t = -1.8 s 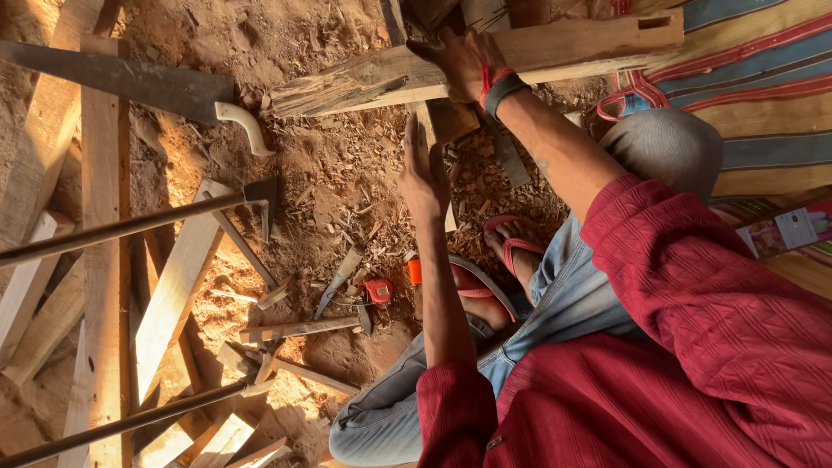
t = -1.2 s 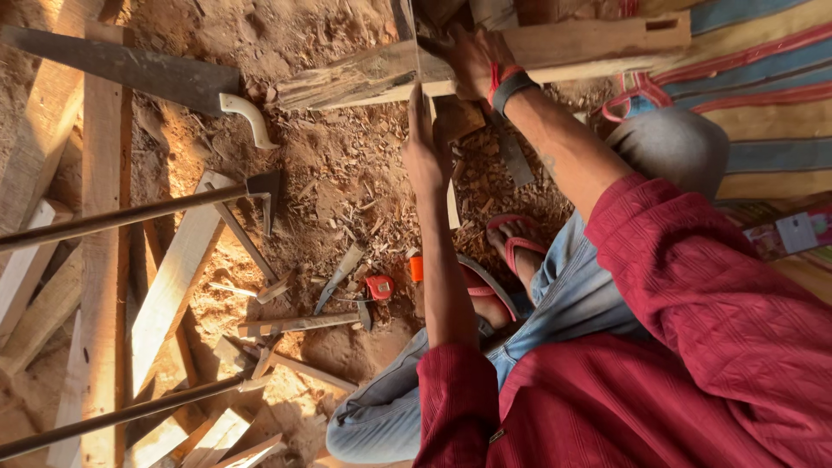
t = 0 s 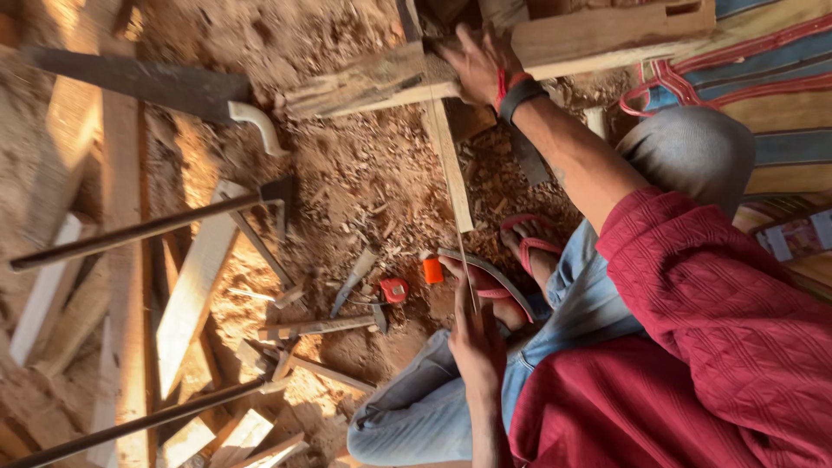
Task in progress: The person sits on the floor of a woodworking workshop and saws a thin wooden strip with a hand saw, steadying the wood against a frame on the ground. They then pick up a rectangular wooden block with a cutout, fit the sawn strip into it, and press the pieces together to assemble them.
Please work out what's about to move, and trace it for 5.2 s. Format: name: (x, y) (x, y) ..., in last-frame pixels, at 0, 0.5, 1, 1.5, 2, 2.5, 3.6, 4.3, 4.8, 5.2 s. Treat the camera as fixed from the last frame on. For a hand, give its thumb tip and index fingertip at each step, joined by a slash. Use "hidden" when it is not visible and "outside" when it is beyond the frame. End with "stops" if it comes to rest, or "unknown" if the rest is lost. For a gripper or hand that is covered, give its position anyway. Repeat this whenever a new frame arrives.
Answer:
hand saw with brown wooden handle: (452, 202) (442, 154) (427, 45) (453, 179) (458, 193) (436, 37) (456, 184) (458, 182) (447, 108) (457, 151)
wooden beam with rectangular cutout: (504, 57) (506, 62) (509, 50) (503, 49) (505, 52) (501, 48) (504, 48) (507, 35) (508, 28) (513, 23)
left hand: (485, 310)/(465, 281) (472, 242)/(448, 204) (442, 103)/(423, 66) (477, 262)/(460, 237) (486, 284)/(467, 257) (472, 144)/(441, 117) (482, 277)/(461, 257) (492, 299)/(465, 276) (470, 183)/(452, 149) (484, 254)/(466, 218)
right hand: (442, 79)/(415, 26) (441, 64)/(429, 14) (447, 70)/(433, 16) (457, 62)/(428, 20) (471, 57)/(431, 20) (454, 74)/(443, 19) (457, 74)/(441, 24) (442, 56)/(435, 1) (463, 70)/outside (457, 76)/outside

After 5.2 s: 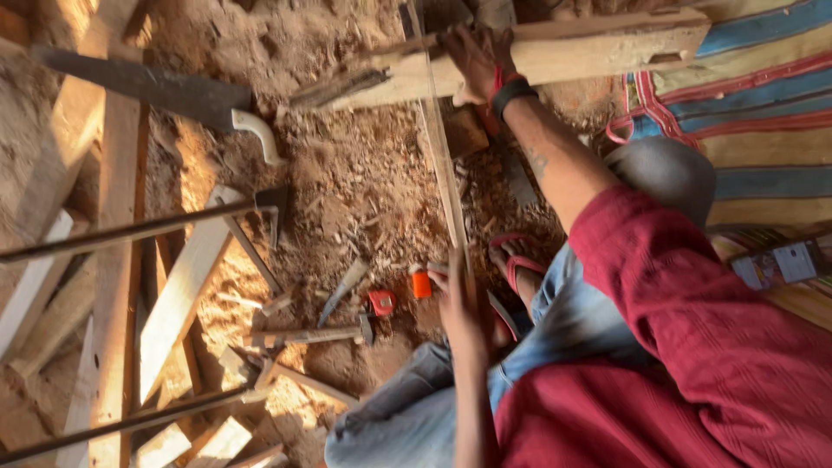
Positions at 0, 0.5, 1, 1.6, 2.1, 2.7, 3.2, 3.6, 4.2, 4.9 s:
hand saw with brown wooden handle: (446, 175) (429, 51) (435, 138) (446, 204) (435, 147) (429, 72) (430, 68) (445, 211) (439, 179) (443, 202)
left hand: (470, 278)/(453, 241) (443, 121)/(424, 84) (460, 236)/(444, 201) (470, 315)/(448, 290) (462, 247)/(444, 214) (452, 151)/(429, 115) (444, 153)/(431, 118) (469, 323)/(446, 292) (464, 288)/(446, 252) (465, 304)/(444, 272)
right hand: (449, 106)/(430, 21) (455, 78)/(426, 30) (463, 102)/(437, 31) (459, 93)/(434, 23) (457, 101)/(434, 7) (454, 96)/(432, 6) (453, 89)/(433, 27) (457, 84)/(433, 19) (454, 107)/(425, 21) (450, 105)/(426, 24)

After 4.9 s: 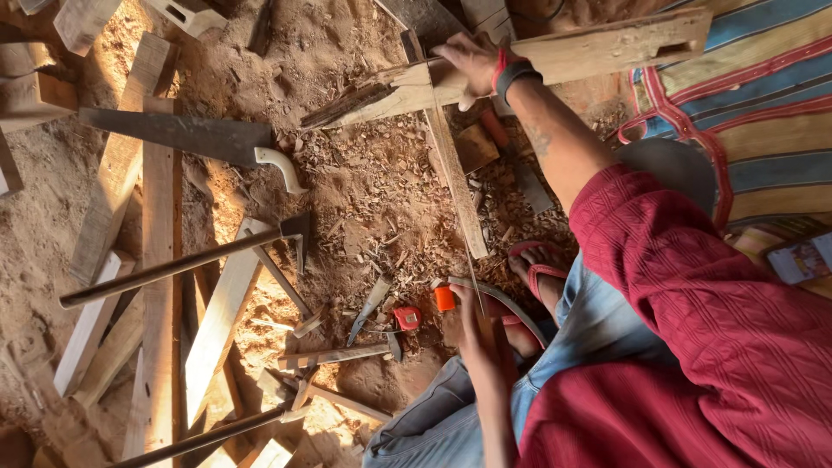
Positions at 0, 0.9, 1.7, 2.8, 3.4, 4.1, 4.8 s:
hand saw with brown wooden handle: (459, 214) (450, 175) (431, 81) (459, 222) (443, 187) (442, 168) (463, 231)
wooden beam with rectangular cutout: (507, 66) (508, 72) (513, 77) (506, 61) (504, 68) (505, 64) (498, 84)
left hand: (490, 313)/(465, 284) (487, 271)/(465, 239) (454, 141)/(430, 108) (491, 324)/(465, 294) (470, 261)/(449, 230) (467, 246)/(445, 218) (500, 351)/(476, 326)
right hand: (460, 118)/(429, 44) (464, 115)/(436, 48) (451, 106)/(420, 50) (444, 117)/(431, 39) (455, 79)/(420, 28) (451, 99)/(429, 16) (457, 134)/(424, 51)

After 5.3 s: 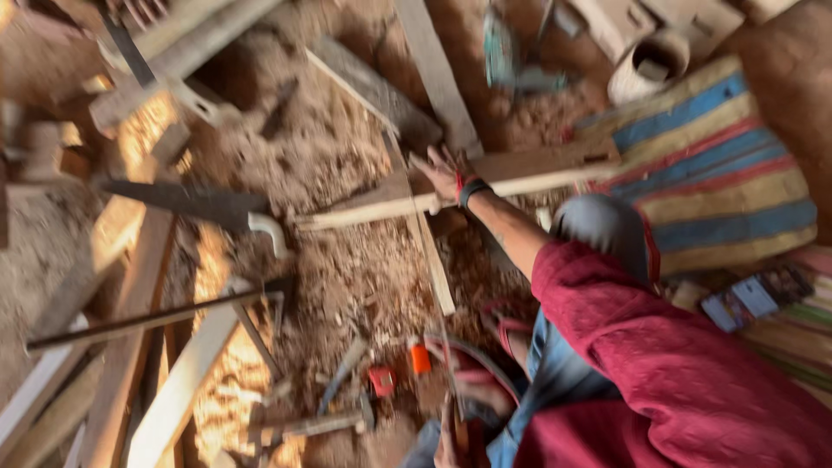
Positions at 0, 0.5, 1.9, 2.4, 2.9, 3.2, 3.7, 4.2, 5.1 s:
hand saw with brown wooden handle: (438, 319) (432, 267) (443, 294) (434, 252) (413, 161) (442, 294) (416, 187) (413, 171) (420, 209)
wooden beam with rectangular cutout: (462, 186) (460, 182) hidden (468, 168) (468, 169) (468, 166) (471, 168) stops
left hand: (471, 414)/(443, 392) (464, 356)/(445, 325) (478, 388)/(458, 358) (463, 334)/(440, 302) (431, 216)/(412, 188) (474, 386)/(453, 354) (437, 252)/(423, 225) (437, 232)/(415, 206) (446, 272)/(423, 244)

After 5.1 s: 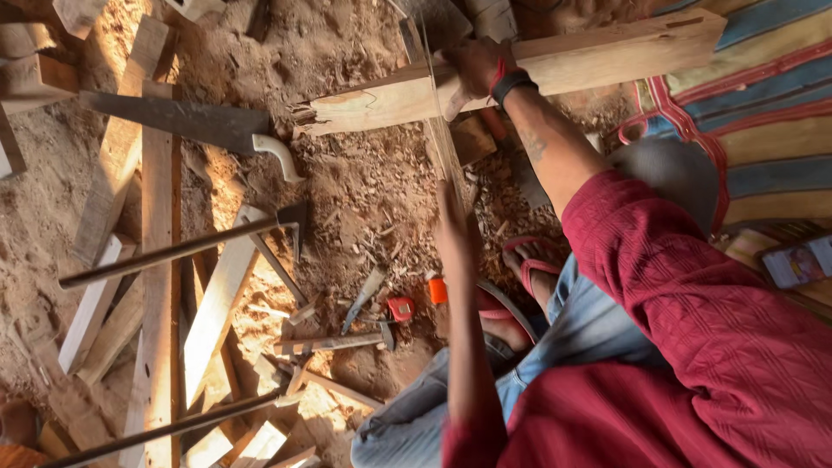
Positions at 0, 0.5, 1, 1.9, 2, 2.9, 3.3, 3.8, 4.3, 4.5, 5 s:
hand saw with brown wooden handle: (442, 130) (432, 72) (459, 214) (466, 247) (464, 240) (470, 231) (465, 190) (477, 232) (447, 100) (475, 222) (444, 94)
wooden beam with rectangular cutout: (512, 73) (513, 81) (509, 73) (507, 96) (506, 97) (493, 100) (495, 95) (501, 91) stops
left hand: (469, 204)/(445, 173) (450, 141)/(430, 110) (489, 310)/(468, 278) (500, 360)/(467, 327) (499, 365)/(472, 331) (509, 350)/(480, 318) (499, 283)/(476, 253) (507, 333)/(489, 301) (471, 170)/(452, 145) (508, 322)/(487, 291) (472, 166)/(448, 134)
right hand: (442, 127)/(437, 50) (447, 107)/(430, 46) (442, 127)/(431, 47) (453, 128)/(429, 48) (456, 120)/(431, 56) unknown

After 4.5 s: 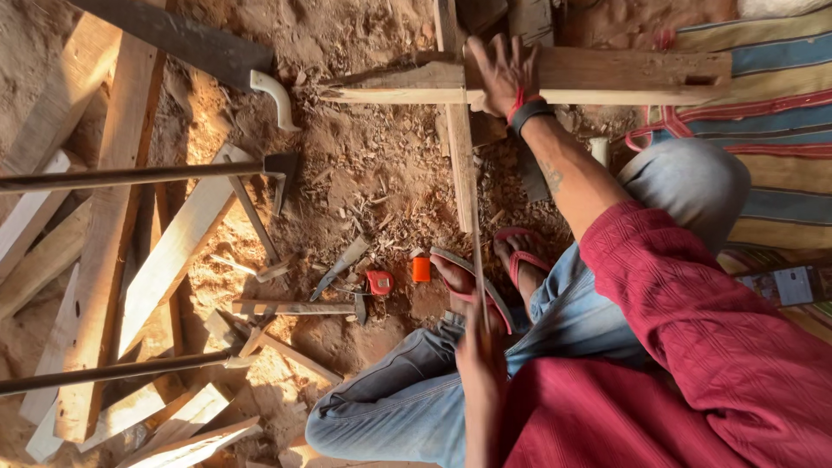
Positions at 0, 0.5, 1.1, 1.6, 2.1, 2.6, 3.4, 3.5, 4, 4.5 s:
hand saw with brown wooden handle: (474, 208) (469, 72) (468, 61) (459, 205) (467, 200) (466, 53) (465, 65) (463, 142) (460, 56) (459, 209)
wooden beam with rectangular cutout: (525, 78) (531, 75) (536, 75) (533, 78) (538, 77) stops
left hand: (489, 313)/(476, 279) (480, 152)/(463, 114) (470, 147)/(460, 109) (473, 304)/(454, 271) (473, 287)/(456, 249) (477, 135)/(458, 96) (477, 162)/(463, 126) (475, 226)/(461, 194) (468, 171)/(451, 138) (471, 311)/(455, 289)
right hand: (473, 100)/(466, 17) (481, 96)/(470, 15) (474, 103)/(466, 13) (469, 106)/(465, 17) (457, 88)/(466, 14) (471, 98)/(468, 12) (474, 86)/(467, 5) (486, 83)/(466, 5) (464, 91)/(463, 6) (483, 60)/(462, 6)

